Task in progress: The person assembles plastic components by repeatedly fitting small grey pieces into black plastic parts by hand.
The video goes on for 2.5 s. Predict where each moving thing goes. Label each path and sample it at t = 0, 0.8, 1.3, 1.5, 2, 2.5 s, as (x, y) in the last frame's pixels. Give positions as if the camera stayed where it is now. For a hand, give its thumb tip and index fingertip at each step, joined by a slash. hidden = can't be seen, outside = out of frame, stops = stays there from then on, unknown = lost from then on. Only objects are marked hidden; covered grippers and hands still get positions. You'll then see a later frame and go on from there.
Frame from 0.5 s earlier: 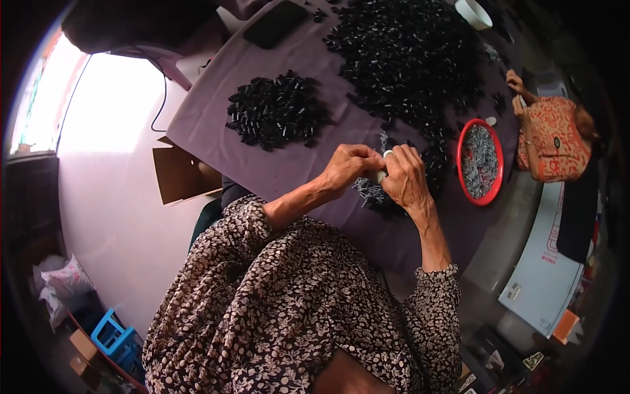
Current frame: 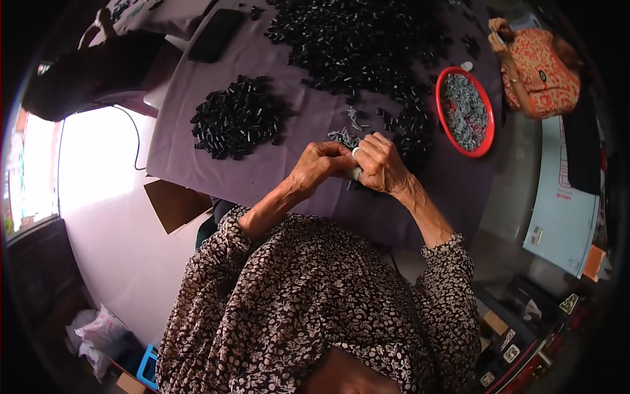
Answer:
pile of small grey pieces: (346, 139) (346, 139) (350, 154) (356, 149) (351, 136) (353, 171)
left hand: (351, 159)/(351, 162) (243, 113)/(239, 104) (324, 168)/(329, 164) (333, 181)/(342, 167) (367, 199)/(384, 178) (336, 150)/(334, 122)
right hand: (357, 162)/(364, 161) (372, 116)/(374, 107) (364, 131)/(355, 128) (397, 134)/(394, 122) (398, 137)/(411, 123) (347, 130)/(340, 113)

